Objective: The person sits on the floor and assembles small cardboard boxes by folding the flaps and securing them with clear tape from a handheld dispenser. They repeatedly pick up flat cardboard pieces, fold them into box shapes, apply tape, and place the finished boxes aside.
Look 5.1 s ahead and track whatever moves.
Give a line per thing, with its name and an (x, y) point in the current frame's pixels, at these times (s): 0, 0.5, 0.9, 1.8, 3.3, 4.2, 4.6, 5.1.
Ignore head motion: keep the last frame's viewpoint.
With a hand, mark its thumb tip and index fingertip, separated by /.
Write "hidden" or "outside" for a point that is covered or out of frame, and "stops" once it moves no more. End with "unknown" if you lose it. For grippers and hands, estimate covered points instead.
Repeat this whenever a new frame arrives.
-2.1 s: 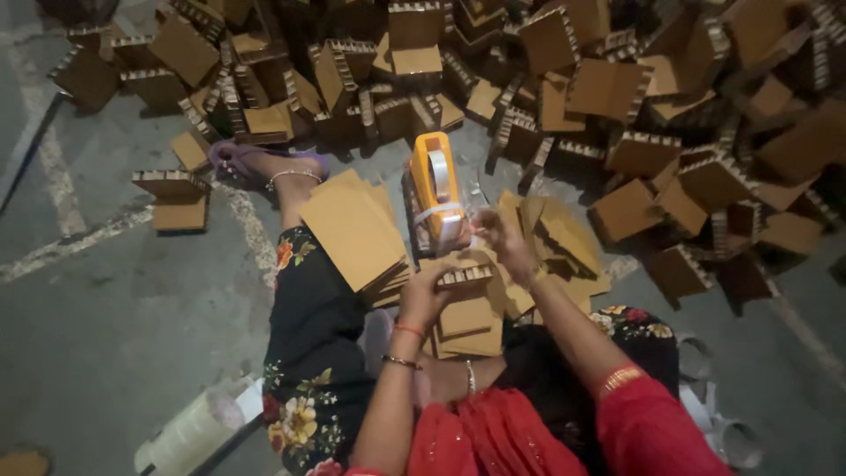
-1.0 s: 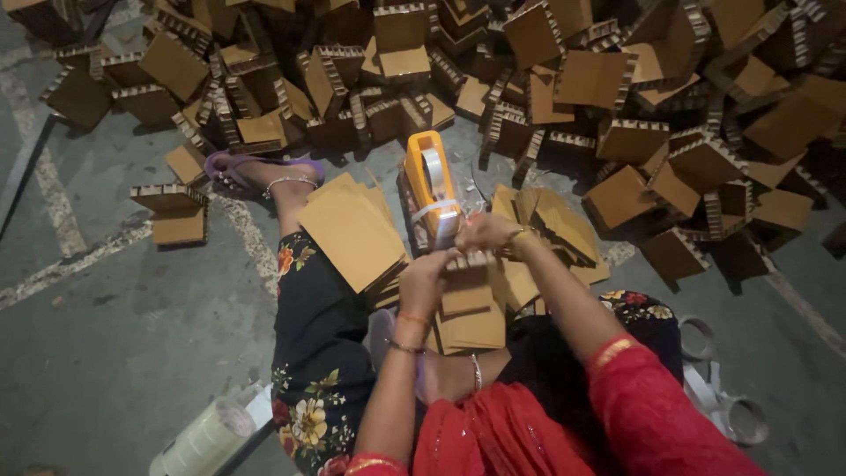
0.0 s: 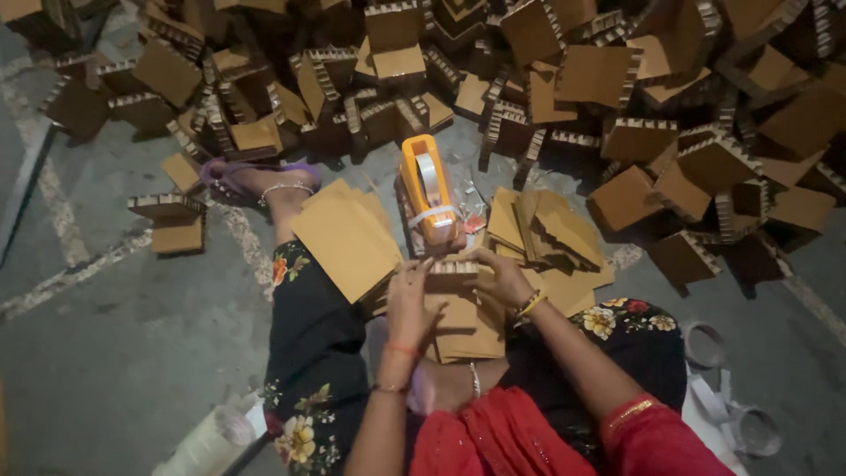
L-shaped honeycomb cardboard piece: (452, 288) (465, 286) (470, 286) (484, 288) (460, 277) hidden hidden hidden
L-shaped honeycomb cardboard piece: (518, 139) (518, 139) (518, 139) (518, 139) (518, 139) (518, 139) (517, 137) (487, 300)
left hand: (443, 299)/(427, 265) (448, 287)/(449, 264) (452, 287)/(453, 267) (475, 308)/(483, 289) (445, 288)/(450, 261) (471, 307)/(454, 277) (463, 318)/(446, 279) (434, 286)/(434, 281)
right hand: (470, 284)/(463, 261) (446, 205)/(449, 205) (478, 282)/(495, 277) (496, 276)/(490, 261) (459, 244)/(461, 247) (529, 137)/(539, 114) (545, 156)/(545, 149) (509, 312)/(524, 287)

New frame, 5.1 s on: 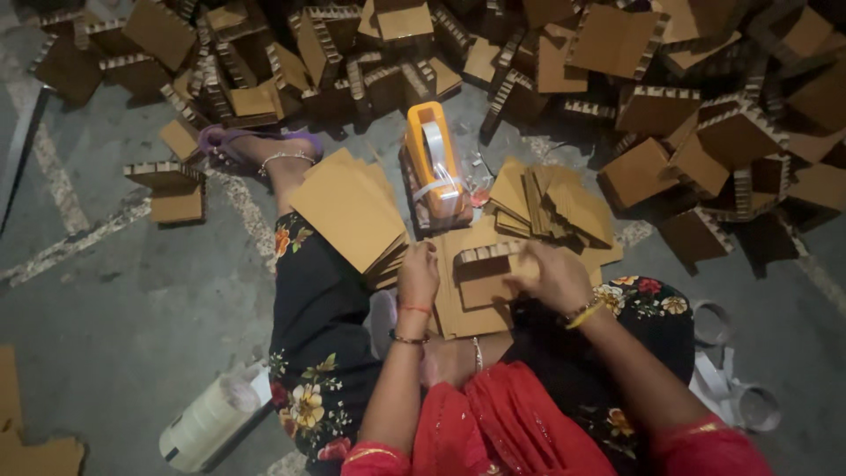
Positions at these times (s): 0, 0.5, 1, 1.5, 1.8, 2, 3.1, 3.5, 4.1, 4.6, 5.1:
L-shaped honeycomb cardboard piece: (488, 274) (484, 296) (476, 300) (473, 305) (470, 305) (475, 293) (463, 272) (459, 279) (455, 271) (453, 256) (454, 261)
thin tan cardboard sheet: hidden hidden hidden hidden hidden (504, 247) (471, 295) (464, 305) (459, 290) (457, 277) (459, 277)
left hand: (432, 255)/(432, 250) (444, 236)/(447, 228) (449, 260)/(454, 260) (428, 228)/(425, 229) (464, 281)/(461, 263) (452, 285)/(458, 260) (452, 283)/(449, 253) (461, 281)/(450, 258) (443, 262)/(439, 242) (441, 252)/(440, 229) (434, 256)/(444, 231)
right hand: (509, 282)/(526, 257) (496, 278)/(489, 267) (482, 281)/(470, 263) (480, 283)/(465, 268) (475, 275)/(459, 244) (491, 278)/(475, 235) (465, 278)/(485, 259) (461, 284)/(458, 254) (468, 236)/(465, 219) (472, 254)/(468, 261) (451, 209)/(452, 216)

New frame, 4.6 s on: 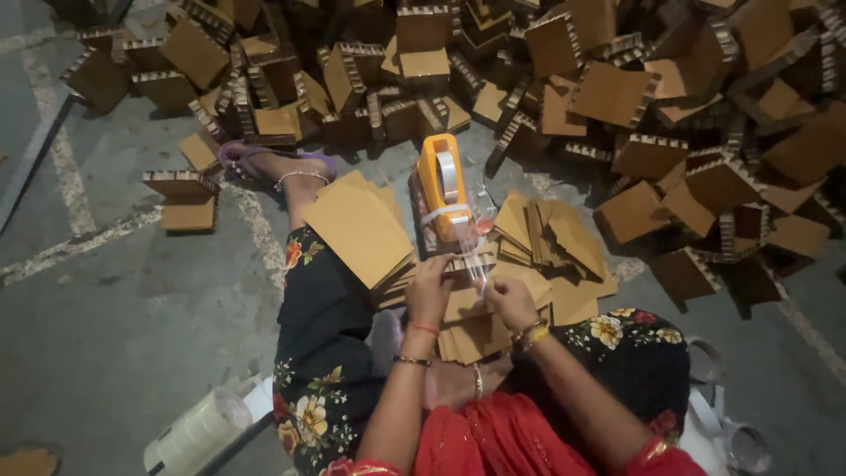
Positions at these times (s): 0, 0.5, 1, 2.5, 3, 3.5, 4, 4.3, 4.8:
L-shaped honeycomb cardboard piece: (467, 282) (467, 286) (482, 291) (465, 283) (467, 289) (466, 302) (457, 277) stops
thin tan cardboard sheet: (465, 304) (466, 304) (478, 314) (465, 305) (468, 307) (460, 326) hidden hidden hidden
left hand: (451, 279)/(451, 257) (444, 283)/(456, 259) (459, 298)/(458, 286) (449, 281)/(452, 261) (446, 283)/(456, 265) (455, 299)/(461, 283) (441, 283)/(440, 262) stops
right hand: (480, 283)/(475, 290) (461, 239)/(461, 246) (498, 270)/(495, 259) (480, 281)/(487, 282) (463, 246)/(468, 248) (482, 295)/(474, 273) (460, 206)/(461, 202) (472, 260)/(473, 270) (466, 258)/(456, 245)

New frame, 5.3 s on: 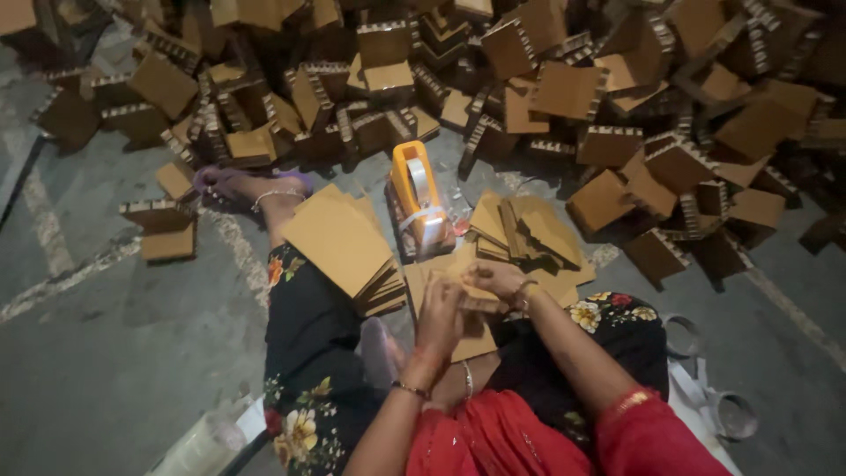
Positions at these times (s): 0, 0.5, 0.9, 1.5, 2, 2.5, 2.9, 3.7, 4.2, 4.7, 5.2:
L-shaped honeycomb cardboard piece: (473, 291) (526, 252) hidden hidden hidden hidden hidden hidden hidden hidden hidden
L-shaped honeycomb cardboard piece: (489, 144) (489, 144) (482, 147) (490, 244) (470, 334) (467, 338) (467, 336) (458, 309) (456, 296) (461, 300) (460, 307)
thin tan cardboard sheet: hidden hidden hidden hidden hidden hidden hidden (564, 257) (471, 285) (469, 324) (462, 330)
left hand: (454, 304)/(460, 290) (457, 295)/(455, 290) (445, 295)/(442, 286) (439, 305)/(415, 266) (440, 295)/(422, 259) (427, 293)/(415, 272) (422, 279)/(419, 278) (442, 302)/(453, 278) (446, 294)/(447, 275) (459, 317)/(450, 287) (450, 306)/(448, 282)
right hand: (470, 280)/(468, 276) (513, 204)/(510, 207) (468, 152)/(473, 118) (513, 235)/(513, 213) (490, 307)/(477, 297) (481, 311)/(469, 300) (482, 311)/(466, 293) (551, 265)/(546, 209) (462, 319)/(488, 275) (466, 306)/(472, 286) (461, 300)/(463, 287)

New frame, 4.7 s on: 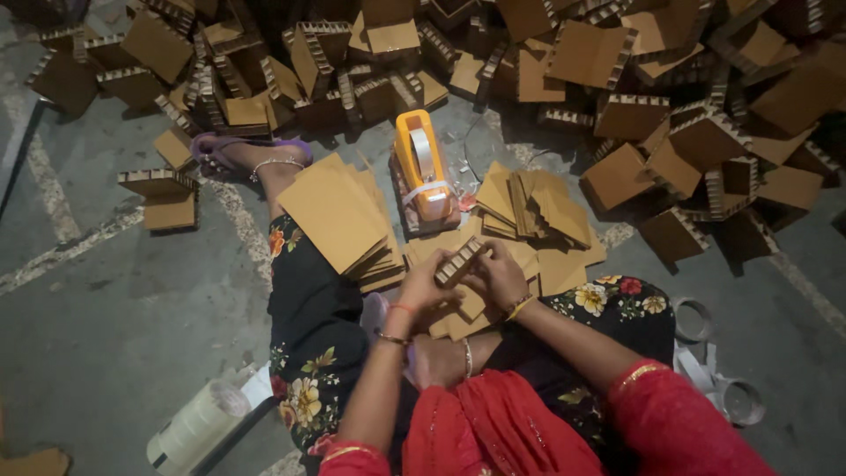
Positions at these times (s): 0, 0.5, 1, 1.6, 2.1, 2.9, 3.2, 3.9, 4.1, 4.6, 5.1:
L-shaped honeycomb cardboard piece: (461, 274) (460, 281) (446, 261) (454, 263) (464, 271) (451, 260) (447, 260) (455, 256) (456, 256) (463, 266) (456, 265)
thin tan cardboard sheet: (468, 299) (460, 304) (446, 282) (453, 282) (461, 288) (449, 280) (445, 283) (451, 280) (456, 276) (461, 280) hidden
left hand: (458, 291)/(450, 261) (449, 280)/(448, 256) (432, 254)/(438, 235) (431, 255)/(444, 232) (444, 269)/(463, 251) (425, 275)/(401, 255) (435, 256)/(437, 234) (437, 254)/(439, 233) (436, 253)/(440, 234) (441, 262)/(457, 243) (450, 268)/(452, 240)
right hand: (465, 281)/(473, 261) (462, 274)/(464, 261) (438, 178)/(439, 179) (453, 246)/(458, 216) (466, 242)/(464, 242) (468, 252)/(461, 230) (462, 257)/(454, 229) (459, 251)/(467, 262) (475, 239)/(479, 222) (461, 238)/(457, 238) (458, 268)/(459, 243)

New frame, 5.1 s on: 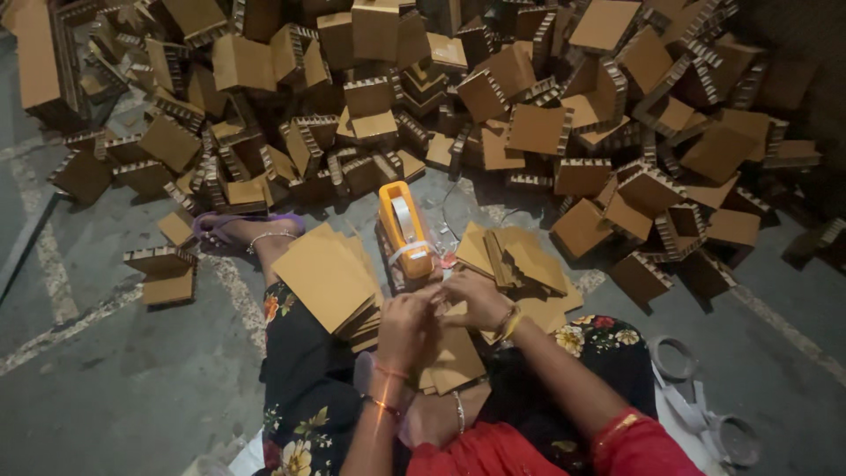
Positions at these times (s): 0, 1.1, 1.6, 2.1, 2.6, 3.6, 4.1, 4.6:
L-shaped honeycomb cardboard piece: (444, 317) (443, 301) (446, 306) (459, 313) (248, 90) hidden hidden hidden
L-shaped honeycomb cardboard piece: (649, 192) (649, 192) (649, 192) (649, 192) (649, 192) (635, 195) (484, 284) (468, 336)
left hand: (438, 321)/(437, 294) (422, 305)/(427, 286) (424, 309)/(431, 291) (430, 313)/(430, 297) (434, 321)/(426, 310) (432, 306)/(414, 275) (343, 320)/(391, 256) (356, 412)/(403, 317)
right hand: (447, 321)/(445, 296) (460, 300)/(466, 292) (442, 287)/(444, 287) (476, 302)/(464, 277) (532, 170)/(534, 161) (640, 202)/(646, 197) (515, 278)/(519, 252) (482, 334)/(465, 275)

